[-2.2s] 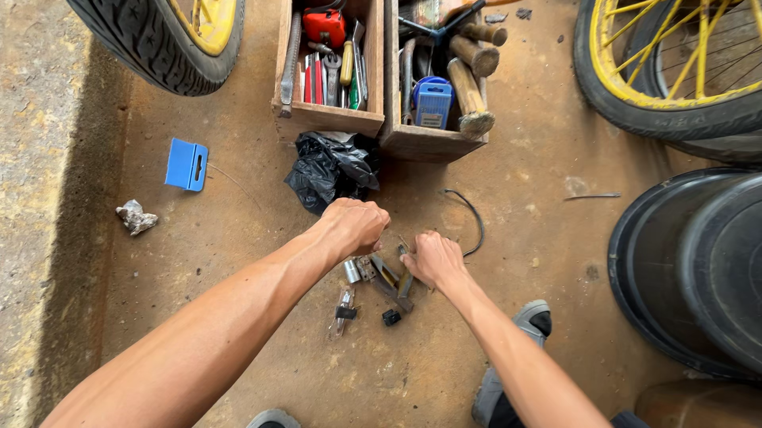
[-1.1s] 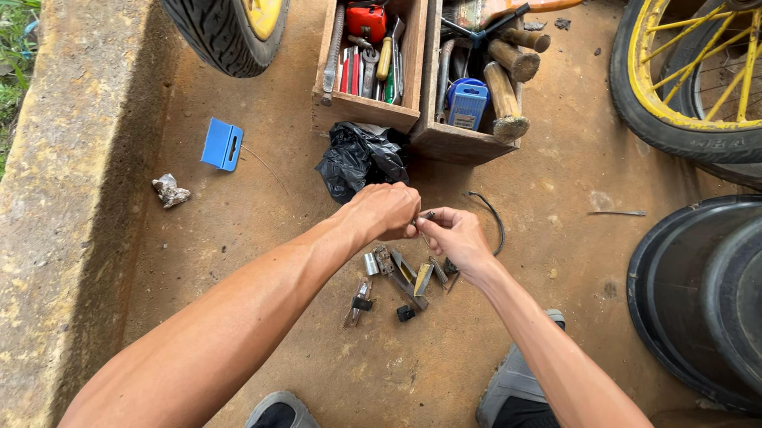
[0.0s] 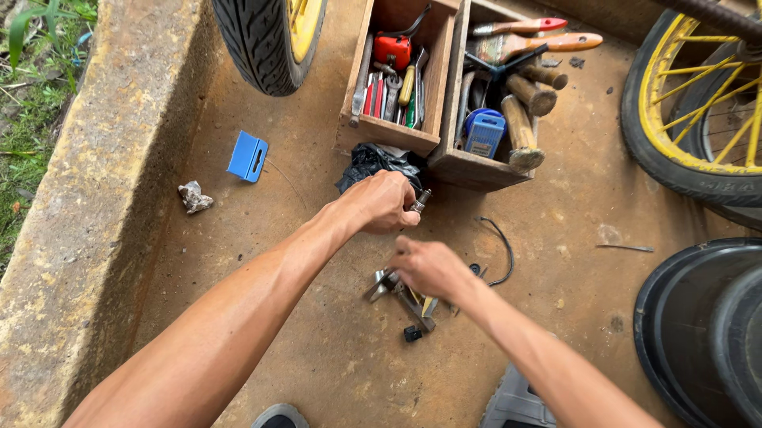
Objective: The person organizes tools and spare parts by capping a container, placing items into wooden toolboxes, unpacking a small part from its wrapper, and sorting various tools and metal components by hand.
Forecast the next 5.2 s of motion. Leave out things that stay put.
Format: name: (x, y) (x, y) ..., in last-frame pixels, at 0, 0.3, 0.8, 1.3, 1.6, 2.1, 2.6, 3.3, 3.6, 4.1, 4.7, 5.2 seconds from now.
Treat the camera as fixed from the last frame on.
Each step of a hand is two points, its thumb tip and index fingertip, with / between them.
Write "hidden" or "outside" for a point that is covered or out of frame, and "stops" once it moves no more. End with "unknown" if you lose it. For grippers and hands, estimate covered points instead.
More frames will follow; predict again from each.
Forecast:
spark plug: (420, 202) (442, 175) (433, 140) (430, 142) (429, 141) (427, 144) (440, 157) (445, 167) (445, 168) (445, 163) (460, 178) (454, 178)
clear plastic package with black tape: (382, 284) (413, 225) (457, 165) (448, 180) (449, 178) (445, 179) (446, 202) (445, 214) (447, 215) (455, 199) (467, 177) (463, 174)
left hand: (415, 218)/(407, 211) (439, 193)/(434, 174) (438, 154)/(432, 140) (434, 161)/(425, 145) (436, 156)/(421, 137) (432, 159)/(419, 143) (440, 174)/(443, 157) (442, 187)/(440, 170) (444, 190)/(439, 172) (444, 180)/(444, 163) (460, 201)/(450, 180) (454, 198)/(445, 176)
right hand: (397, 265)/(389, 267) (440, 226)/(435, 216) (472, 182)/(474, 174) (461, 190)/(462, 176) (439, 201)/(465, 159) (441, 190)/(455, 184) (467, 183)/(467, 172) (476, 189)/(465, 189) (462, 193)/(459, 189) (464, 191)/(458, 191) (475, 179)/(470, 180) (466, 184)/(460, 185)

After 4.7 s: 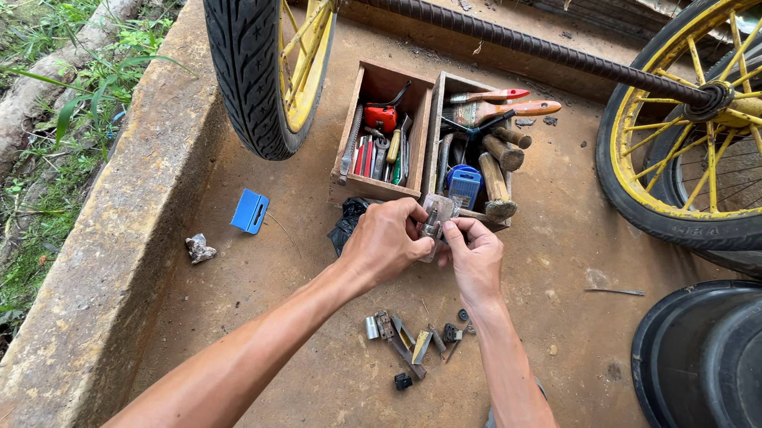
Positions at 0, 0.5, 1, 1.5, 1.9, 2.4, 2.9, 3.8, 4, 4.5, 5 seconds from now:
spark plug: (430, 222) (424, 222) (426, 220) (416, 209) (415, 203) (425, 220) (423, 224) (415, 224) (414, 225) (415, 229) hidden
clear plastic package with black tape: (437, 221) (434, 218) (434, 220) (428, 230) (428, 230) (430, 227) (428, 230) (417, 226) (417, 227) (417, 230) (417, 258)
left hand: (430, 242)/(421, 224) (425, 240)/(417, 221) (423, 238)/(421, 223) (419, 214)/(418, 199) (424, 208)/(417, 204) (427, 232)/(417, 230) (424, 236)/(407, 232) (405, 224)/(401, 226) (404, 224)/(400, 226) (406, 223)/(403, 227) (423, 243)/(422, 240)
right hand: (447, 222)/(444, 224) (440, 227)/(435, 228) (438, 228)/(432, 231) (445, 227)/(439, 229) (444, 227)/(438, 230) (440, 230)/(434, 231) (435, 231)/(429, 235) (437, 234)/(442, 229) (436, 245)/(438, 237) (436, 254)/(425, 238) (431, 248)/(430, 240)

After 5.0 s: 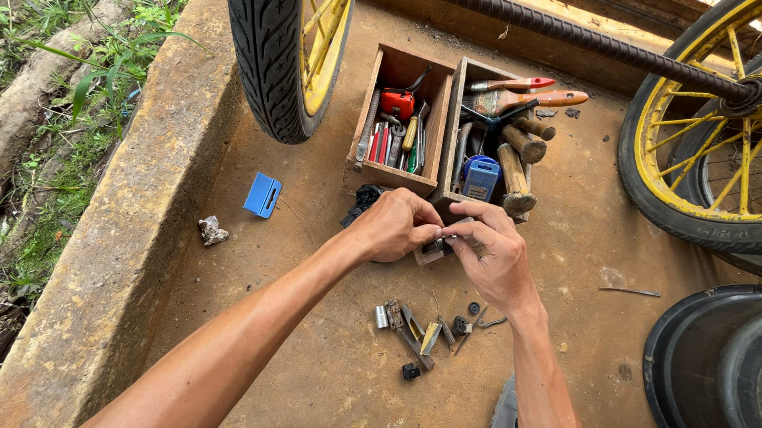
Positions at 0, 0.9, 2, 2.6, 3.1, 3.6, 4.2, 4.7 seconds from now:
clear plastic package with black tape: (433, 247) (444, 234) (442, 235) (456, 234) (459, 180) (474, 181) (495, 174) (528, 140)
left hand: (439, 233)/(439, 229) (438, 230)/(437, 224) (432, 228)/(432, 223) (438, 229)/(436, 226) (441, 185)/(439, 174) (449, 188)/(444, 186) (470, 186)/(465, 181) (507, 162)/(496, 160)
right hand: (448, 238)/(448, 230) (457, 228)/(455, 220) (449, 228)/(449, 219) (442, 240)/(446, 218) (462, 186)/(461, 178) (472, 194)/(474, 178) (496, 180)/(494, 172) (519, 155)/(509, 157)

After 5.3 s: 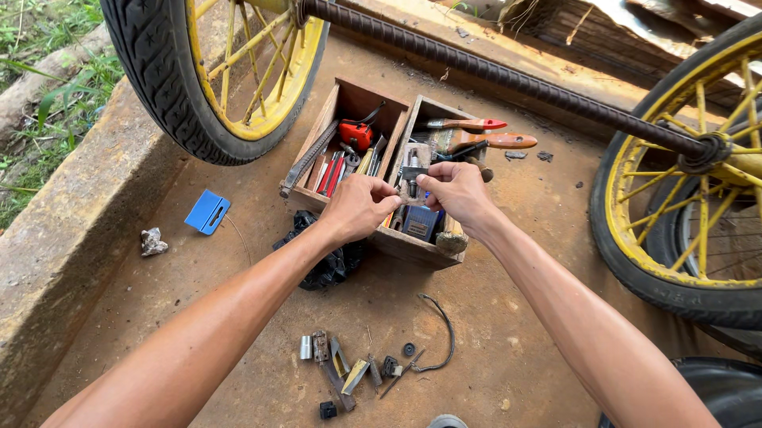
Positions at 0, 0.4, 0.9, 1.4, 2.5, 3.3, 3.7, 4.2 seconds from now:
clear plastic package with black tape: (413, 174) (406, 194) (398, 202) (395, 204) (392, 208) (389, 212) (391, 205) (391, 205)
left hand: (398, 200)/(393, 197) (380, 232)/(384, 205) (367, 235)/(378, 216) (368, 236)/(381, 215) (372, 238)/(383, 209) (359, 246)/(365, 224) (373, 262)/(385, 237) (390, 305)/(395, 293)
right hand: (419, 177)/(421, 177) (410, 195)/(415, 197) (404, 201)/(406, 207) (399, 204)/(400, 211) (395, 208)/(410, 212) (391, 218)/(406, 218) (414, 267)/(428, 261) (453, 308)/(458, 307)

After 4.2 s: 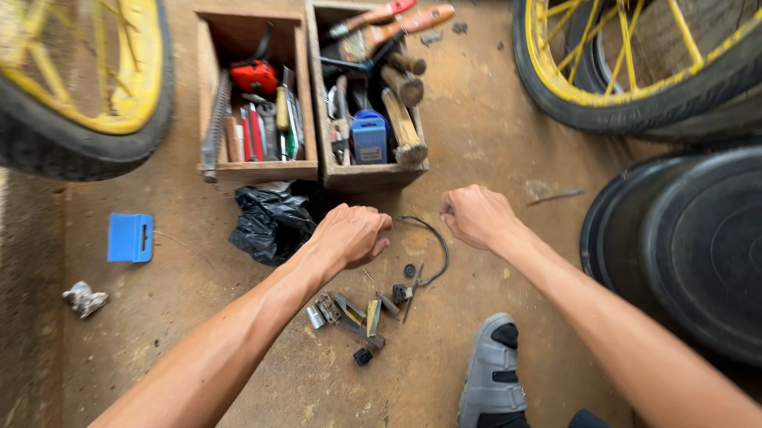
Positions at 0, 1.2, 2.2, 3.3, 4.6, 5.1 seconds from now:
short curved black cable: (444, 246) (430, 225) (456, 225) (218, 155) (104, 161) (127, 136)
left hand: (384, 243)/(383, 229) (381, 269)/(381, 249) (367, 204)/(361, 203) (166, 236)/(183, 233) (99, 302)/(116, 278) (137, 279)/(142, 244)
right hand: (445, 219)/(448, 216) (436, 223)/(435, 225) (393, 201)/(388, 193) (252, 180)/(245, 173) (206, 172)/(202, 144) (211, 166)/(210, 158)

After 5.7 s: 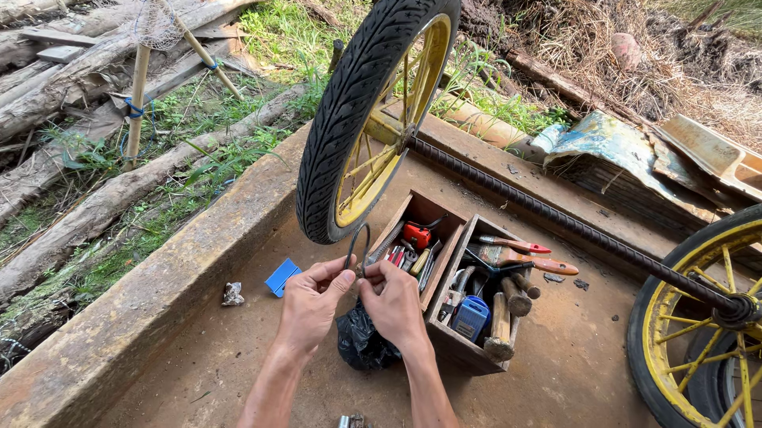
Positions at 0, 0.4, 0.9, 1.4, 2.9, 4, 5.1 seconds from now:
short curved black cable: (364, 225) (359, 235) (369, 225) (361, 212) (495, 259) (487, 256) (480, 253)
left hand: (351, 276)/(353, 261) (355, 274)/(354, 260) (345, 269)/(345, 259) (334, 258)/(332, 247) (446, 316)/(441, 296) (440, 314)/(440, 291) (435, 315)/(439, 290)
right hand: (361, 278)/(366, 276) (349, 285)/(353, 279) (359, 277)/(363, 274) (396, 250)/(400, 249) (507, 285)/(507, 288) (499, 267)/(502, 264) (486, 274)/(487, 265)

